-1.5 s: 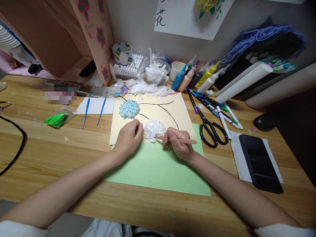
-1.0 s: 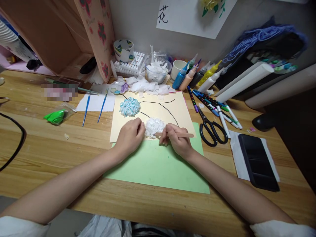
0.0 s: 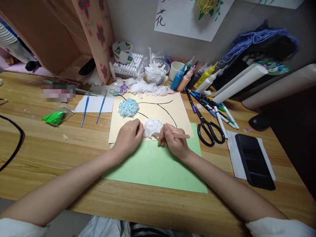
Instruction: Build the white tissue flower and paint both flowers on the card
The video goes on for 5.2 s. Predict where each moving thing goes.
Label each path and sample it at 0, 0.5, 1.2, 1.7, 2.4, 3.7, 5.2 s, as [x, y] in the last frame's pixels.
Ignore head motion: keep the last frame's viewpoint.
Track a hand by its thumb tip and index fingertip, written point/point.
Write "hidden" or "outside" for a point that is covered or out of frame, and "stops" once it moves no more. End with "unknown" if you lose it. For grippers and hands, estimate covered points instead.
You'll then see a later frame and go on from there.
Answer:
pointed wooden craft stick: [173, 136] [186, 127] [187, 123] [187, 123] [193, 129] [177, 137] [186, 117]
small white tissue piece: hidden hidden hidden hidden [163, 141] [152, 137] hidden
left hand: [142, 125]/[139, 132] [145, 112]/[143, 118] [160, 98]/[159, 92] [158, 97]/[158, 100] [160, 136]/[156, 140] [146, 135]/[141, 143] [144, 138]/[141, 146]
right hand: [163, 128]/[161, 140] [185, 114]/[177, 129] [189, 111]/[181, 124] [189, 111]/[181, 124] [194, 117]/[186, 135] [168, 128]/[166, 140] [183, 104]/[180, 119]

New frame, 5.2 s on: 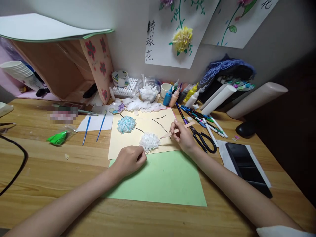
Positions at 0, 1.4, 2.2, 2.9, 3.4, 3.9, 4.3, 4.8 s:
pointed wooden craft stick: [177, 130] [166, 129] [167, 129] [167, 130] [166, 131] [167, 133] [173, 135] [165, 148]
small white tissue piece: hidden hidden hidden [139, 99] [140, 128] [147, 115] [149, 152] [149, 151]
left hand: [142, 153]/[140, 160] [142, 104]/[140, 104] [140, 103]/[139, 104] [140, 101]/[140, 102] [136, 131]/[136, 134] [143, 120]/[143, 125] [145, 156]/[146, 158] [144, 148]/[143, 152]
right hand: [173, 120]/[172, 132] [170, 123]/[162, 128] [170, 124]/[162, 130] [170, 124]/[163, 130] [171, 125]/[165, 130] [172, 125]/[166, 131] [174, 127]/[168, 137] [161, 148]/[153, 150]

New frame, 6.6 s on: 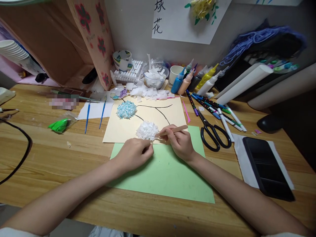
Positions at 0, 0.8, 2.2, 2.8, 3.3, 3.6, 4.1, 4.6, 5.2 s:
pointed wooden craft stick: [171, 131] [171, 133] [179, 123] [180, 123] [169, 142] [167, 140] [185, 135] [172, 129] [178, 145]
small white tissue piece: hidden hidden hidden hidden [151, 131] [152, 148] [152, 158] [152, 155] [149, 152]
left hand: [150, 146]/[144, 154] [132, 128]/[129, 136] [151, 88]/[148, 86] [149, 85]/[148, 88] [148, 129]/[147, 132] [149, 149]/[147, 151] [148, 157]/[148, 159] [149, 153]/[148, 154] [146, 148]/[145, 151]
right hand: [167, 131]/[160, 137] [167, 133]/[160, 138] [186, 112]/[176, 121] [187, 112]/[177, 122] [166, 142]/[157, 143] [165, 139]/[156, 139] [180, 134]/[170, 133] [165, 127]/[162, 126] [182, 142]/[163, 151]

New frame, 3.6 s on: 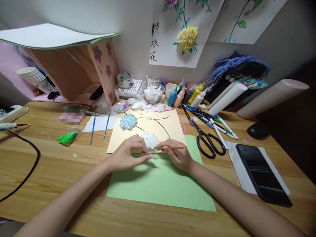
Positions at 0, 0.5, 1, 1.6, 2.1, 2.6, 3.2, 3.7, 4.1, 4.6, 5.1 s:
pointed wooden craft stick: [167, 148] [182, 144] [170, 139] [176, 153] [167, 156] [172, 156] [168, 158] [168, 149] [166, 155] [165, 151] [165, 157]
small white tissue piece: [154, 156] [153, 166] [154, 164] [150, 161] [152, 156] [151, 152] [152, 153] [150, 150] [150, 150] hidden hidden
left hand: [151, 157]/[149, 159] [150, 165]/[150, 167] [151, 162]/[150, 163] [148, 157]/[147, 160] [148, 155]/[148, 159] [148, 150]/[146, 154] [149, 152]/[144, 156] [148, 156]/[144, 162] stops
right hand: [164, 148]/[157, 148] [177, 143]/[168, 142] [165, 137]/[162, 136] [179, 150]/[164, 159] [170, 156]/[160, 162] [175, 157]/[165, 163] [165, 160]/[160, 163] [167, 139]/[161, 154] [165, 150]/[160, 161] [164, 144]/[159, 156] [161, 152]/[158, 162]

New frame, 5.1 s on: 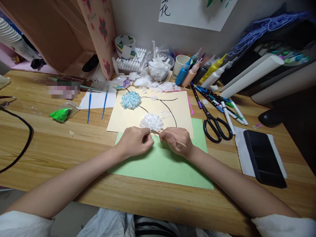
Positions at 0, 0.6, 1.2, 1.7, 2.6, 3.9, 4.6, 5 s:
pointed wooden craft stick: [169, 138] [194, 112] [197, 110] [198, 118] [177, 143] [167, 127] [169, 136] [166, 131]
small white tissue piece: [165, 114] [165, 114] [167, 114] [163, 121] [155, 135] hidden hidden hidden
left hand: [149, 137]/[146, 142] [157, 114]/[154, 119] [162, 112]/[163, 114] [161, 115]/[157, 119] [148, 131]/[148, 132] [138, 118]/[138, 122] stops
right hand: [165, 134]/[161, 143] [202, 104]/[188, 113] [205, 101]/[193, 109] [205, 109]/[192, 117] [177, 142]/[170, 148] [160, 119]/[160, 132] [164, 132]/[163, 141] [165, 121]/[163, 134]

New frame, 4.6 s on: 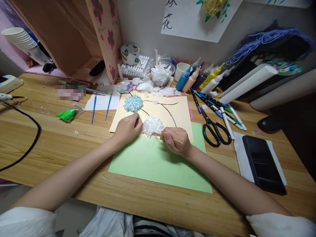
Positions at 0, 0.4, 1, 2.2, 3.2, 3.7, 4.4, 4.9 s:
pointed wooden craft stick: [169, 138] [166, 132] [166, 135] [174, 134] [188, 112] [187, 113] [190, 133] [178, 138]
small white tissue piece: [155, 102] [155, 102] [155, 102] [155, 102] [155, 102] [157, 115] [161, 139] [158, 135]
left hand: [140, 120]/[140, 124] [140, 120]/[140, 124] [140, 120]/[140, 124] [140, 120]/[139, 124] [151, 105]/[149, 106] [155, 100]/[156, 103] [157, 136]/[155, 138] [154, 131]/[154, 132]
right hand: [165, 134]/[163, 142] [165, 124]/[163, 136] [166, 129]/[164, 140] [173, 127]/[171, 141] [199, 96]/[187, 114] [197, 98]/[186, 114] [195, 120]/[183, 137] [175, 133]/[171, 142]

